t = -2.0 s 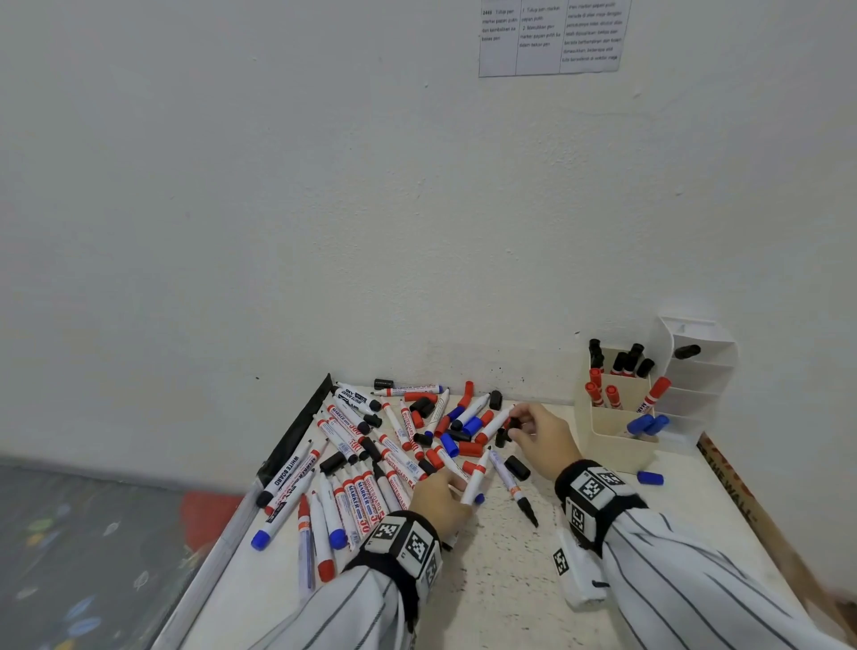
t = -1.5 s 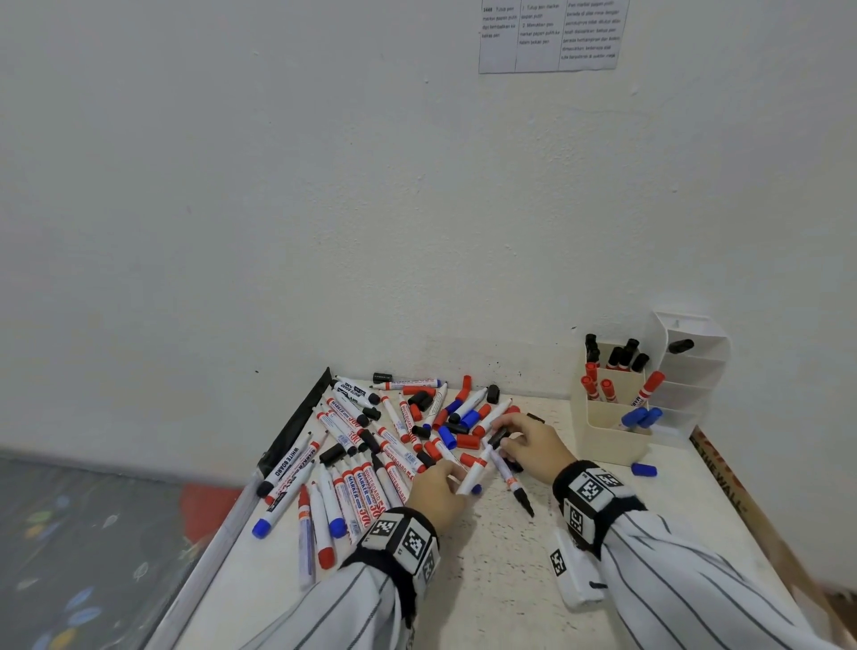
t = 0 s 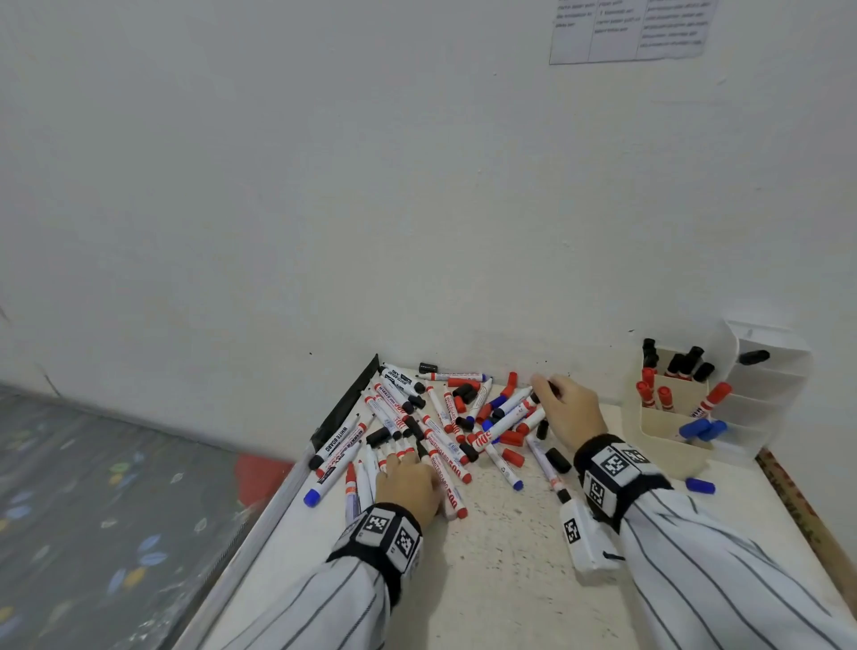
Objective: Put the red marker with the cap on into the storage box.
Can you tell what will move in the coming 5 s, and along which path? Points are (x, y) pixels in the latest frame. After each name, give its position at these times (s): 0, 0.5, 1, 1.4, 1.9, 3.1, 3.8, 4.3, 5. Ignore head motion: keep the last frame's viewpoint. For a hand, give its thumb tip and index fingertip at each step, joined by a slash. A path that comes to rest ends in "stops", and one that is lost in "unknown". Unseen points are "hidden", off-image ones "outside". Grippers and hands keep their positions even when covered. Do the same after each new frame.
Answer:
white marker with black tip: (508, 421) (534, 406) (629, 367) (686, 355) (665, 354) hidden hidden hidden hidden
black marker cap: (538, 395) (567, 383) (658, 337) (720, 327) (675, 330) hidden hidden hidden hidden
white marker with black tip: hidden hidden hidden (468, 476) (475, 438) (412, 435) (383, 429) (393, 435) (433, 442)
black marker cap: hidden hidden hidden hidden hidden hidden (417, 433) (411, 422) (473, 405)
left hand: (442, 479)/(440, 475) (464, 492)/(444, 478) (460, 484)/(432, 463) (474, 454)/(465, 471) (482, 439)/(476, 435) (417, 415)/(417, 421) (387, 429)/(387, 436) (396, 439)/(393, 443) (430, 442)/(431, 438)
right hand: (534, 375)/(546, 405) (559, 369)/(567, 397) (643, 331)/(642, 332) (714, 324)/(709, 323) (672, 326)/(677, 318) (565, 361)/(557, 359) (416, 434)/(407, 429) (420, 439)/(406, 430) (485, 405)/(466, 405)

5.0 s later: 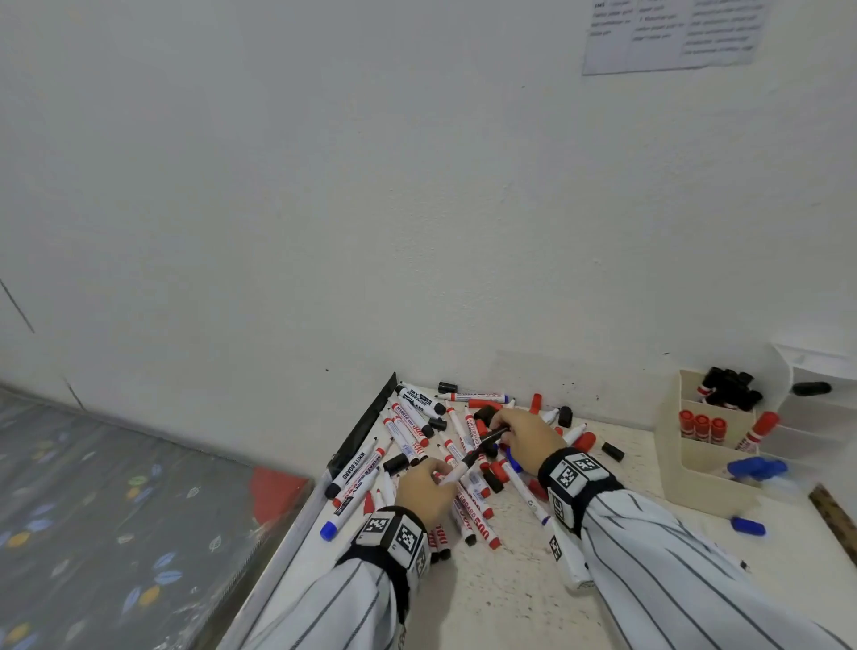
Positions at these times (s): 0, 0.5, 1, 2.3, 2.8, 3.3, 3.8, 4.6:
white marker with black tip: (455, 473) (515, 481) (566, 482) outside (808, 389) (800, 389) (800, 389) (810, 390)
black marker cap: (497, 433) (536, 460) (583, 464) outside (833, 388) (820, 387) (811, 388) (833, 390)
white marker with blue tip: (528, 496) (528, 496) (528, 496) (528, 496) (524, 506) (523, 505) (521, 488) (465, 490)
left hand: (453, 473)/(453, 468) (533, 490)/(526, 481) (577, 470)/(582, 501) (541, 498)/(524, 482) (535, 502)/(529, 492) (528, 502)/(520, 486) (527, 494)/(511, 466) (471, 491)/(459, 470)
right hand: (510, 433)/(490, 433) (536, 435)/(544, 464) (585, 433)/(592, 470) outside (829, 387)/(820, 382) (819, 384)/(810, 384) (816, 391)/(806, 377) (541, 503)/(523, 487)

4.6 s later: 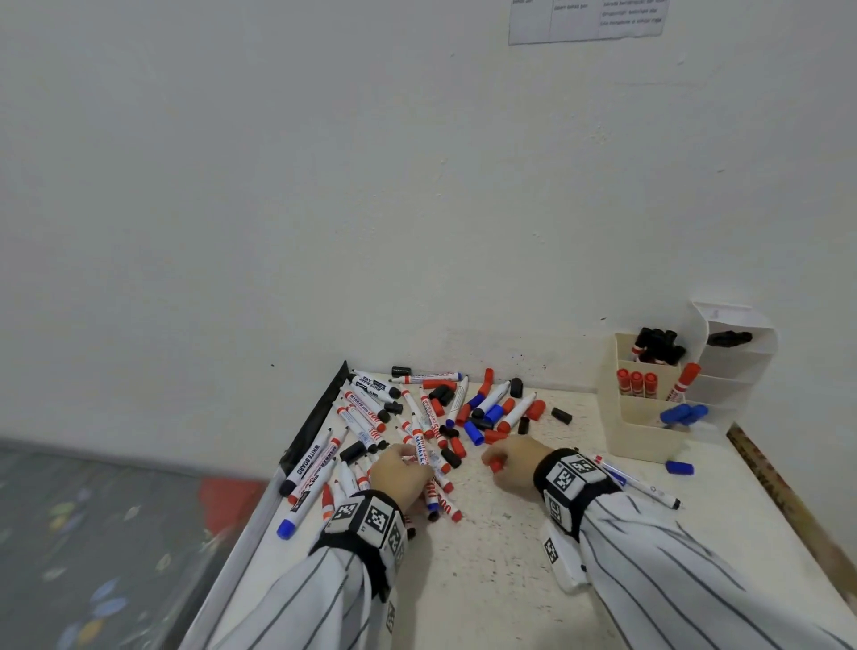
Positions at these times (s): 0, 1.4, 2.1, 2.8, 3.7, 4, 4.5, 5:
white marker with blue tip: (424, 469) (469, 449) (514, 470) (526, 479) (563, 483) (560, 483) (548, 483) (541, 467)
blue marker cap: (679, 468) (679, 468) (675, 469) (569, 431) (588, 464) (578, 465) (564, 467) (558, 449)
left hand: (431, 469)/(418, 450) (476, 451)/(464, 435) (519, 473)/(511, 455) (514, 499)/(525, 474) (565, 476)/(562, 475) (557, 473)/(566, 501) (549, 467)/(548, 508) (542, 453)/(549, 479)
right hand: (499, 472)/(481, 459) (577, 438)/(580, 441) (678, 477)/(671, 471) (576, 435)/(566, 420) (582, 437)/(600, 471) (571, 438)/(589, 468) (559, 437)/(563, 467) (550, 422)/(562, 451)

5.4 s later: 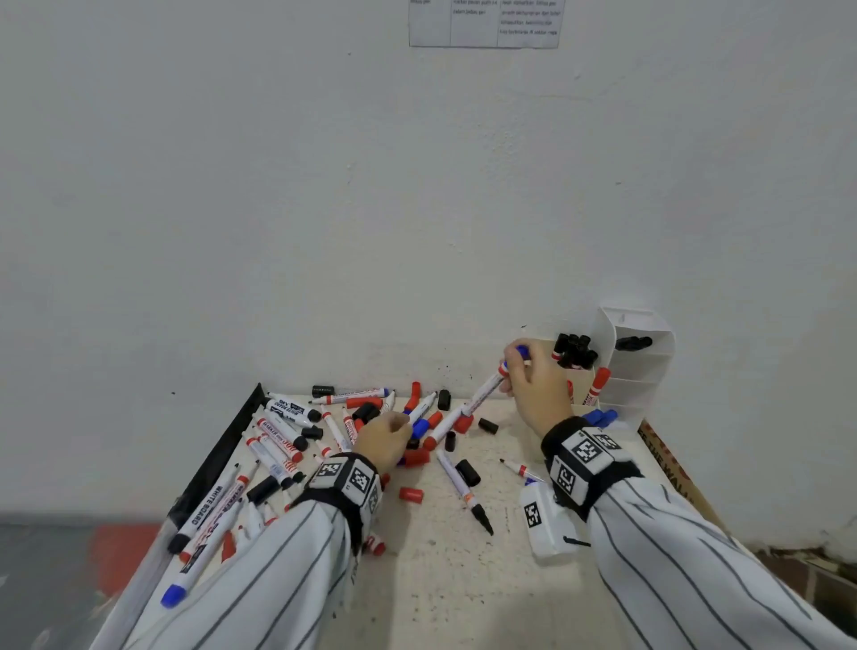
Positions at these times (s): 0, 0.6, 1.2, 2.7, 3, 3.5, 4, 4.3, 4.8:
white marker with blue tip: (482, 393) (557, 389) hidden (585, 433) (585, 433) (585, 433) (585, 433) (585, 433) hidden
blue marker cap: (518, 355) (559, 382) hidden (603, 426) (603, 426) (603, 426) (603, 426) (603, 426) hidden
white marker with blue tip: (354, 397) (360, 394) (358, 399) (466, 464) (467, 480) (467, 494) (465, 511) (469, 519) (561, 400)
blue marker cap: (537, 487) (537, 487) (537, 487) (503, 437) (493, 455) (488, 473) (493, 481) (498, 477) (602, 377)
left hand: (408, 420)/(410, 414) (351, 399)/(339, 395) (334, 407)/(334, 398) (465, 466)/(468, 441) (467, 482)/(471, 455) (482, 494)/(476, 477) (479, 472)/(486, 503) (486, 458)/(489, 495) (486, 488)/(490, 484)
right hand: (507, 348)/(502, 350) (547, 378)/(549, 383) (547, 378)/(546, 386) (502, 441)/(491, 427) (494, 456)/(480, 439) (483, 434)/(503, 473) (491, 443)/(496, 482) (494, 443)/(498, 475) (584, 370)/(576, 370)

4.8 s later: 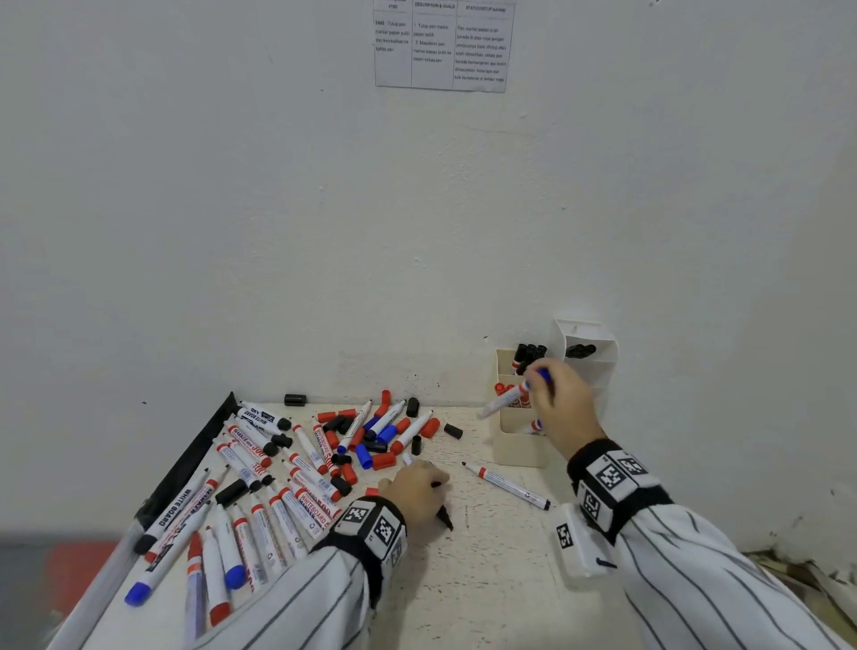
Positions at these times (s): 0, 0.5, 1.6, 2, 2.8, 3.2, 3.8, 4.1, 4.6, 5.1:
white marker with blue tip: (508, 398) (525, 418) (536, 423) stops
blue marker cap: (542, 377) (540, 407) (549, 414) stops
white marker with black nib section: (427, 490) (433, 517) (335, 455) (297, 481) (316, 486) (316, 495) (354, 487) (363, 504) (372, 510) (383, 516)
black marker cap: hidden hidden hidden hidden hidden (372, 428) (368, 443) (380, 485) (396, 494) (401, 496)
left hand: (446, 486)/(451, 483) (430, 525)/(442, 505) (333, 431)/(328, 434) (293, 455)/(288, 459) (309, 465)/(307, 467) (311, 465)/(310, 467) (352, 480)/(355, 477) (373, 500)/(369, 478) (375, 512)/(381, 493) (385, 509)/(392, 539)
right hand: (531, 373)/(525, 372) (530, 402)/(532, 400) (444, 426)/(437, 427) (406, 450)/(406, 458) (377, 448)/(378, 439) (371, 431)/(369, 417) (375, 437)/(365, 426) (380, 457)/(399, 479) (402, 459)/(409, 498) (406, 462)/(413, 492)

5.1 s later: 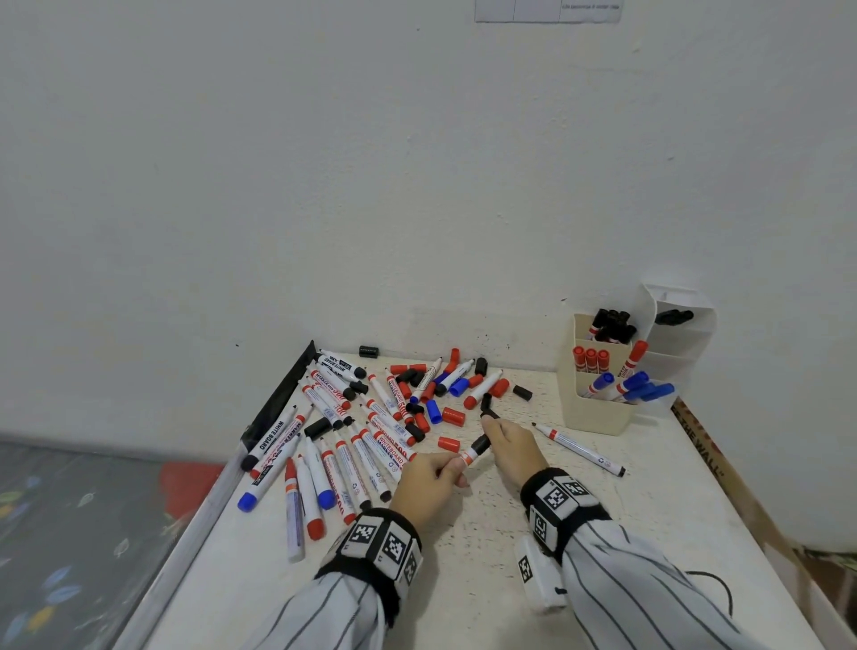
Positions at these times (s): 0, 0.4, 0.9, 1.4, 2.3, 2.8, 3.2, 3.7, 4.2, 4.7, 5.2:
white marker with black nib section: (459, 462) (462, 462) (453, 460) (484, 404) (714, 304) (683, 318) (675, 318) (684, 321) stops
black marker cap: (481, 444) (484, 446) (478, 443) (515, 386) (747, 292) (703, 315) (684, 318) (699, 319) stops
white marker with red tip: hidden hidden hidden (407, 450) (407, 450) (418, 451) (420, 441) (414, 433) (422, 423) (441, 430) (449, 435)
red marker cap: hidden hidden hidden (454, 416) (454, 416) (454, 416) (454, 416) (454, 416) (451, 415) (468, 394) (472, 400)
left hand: (463, 455)/(471, 482) (467, 457)/(477, 476) (469, 459)/(472, 448) (427, 462)/(422, 453) (438, 467)/(423, 466) (435, 443)/(423, 426) (433, 451)/(407, 420) (424, 441)/(407, 418) (429, 437)/(420, 414) (435, 440)/(436, 414) (453, 440)/(449, 426)
right hand: (483, 414)/(490, 443) (484, 417)/(491, 445) (477, 415)/(489, 446) (520, 365)/(522, 391) (744, 290)/(741, 285) (703, 318)/(700, 309) (681, 332)/(685, 307) (479, 394)/(463, 390) (455, 416)/(449, 413) (467, 394)/(455, 385) (465, 378)/(477, 410)

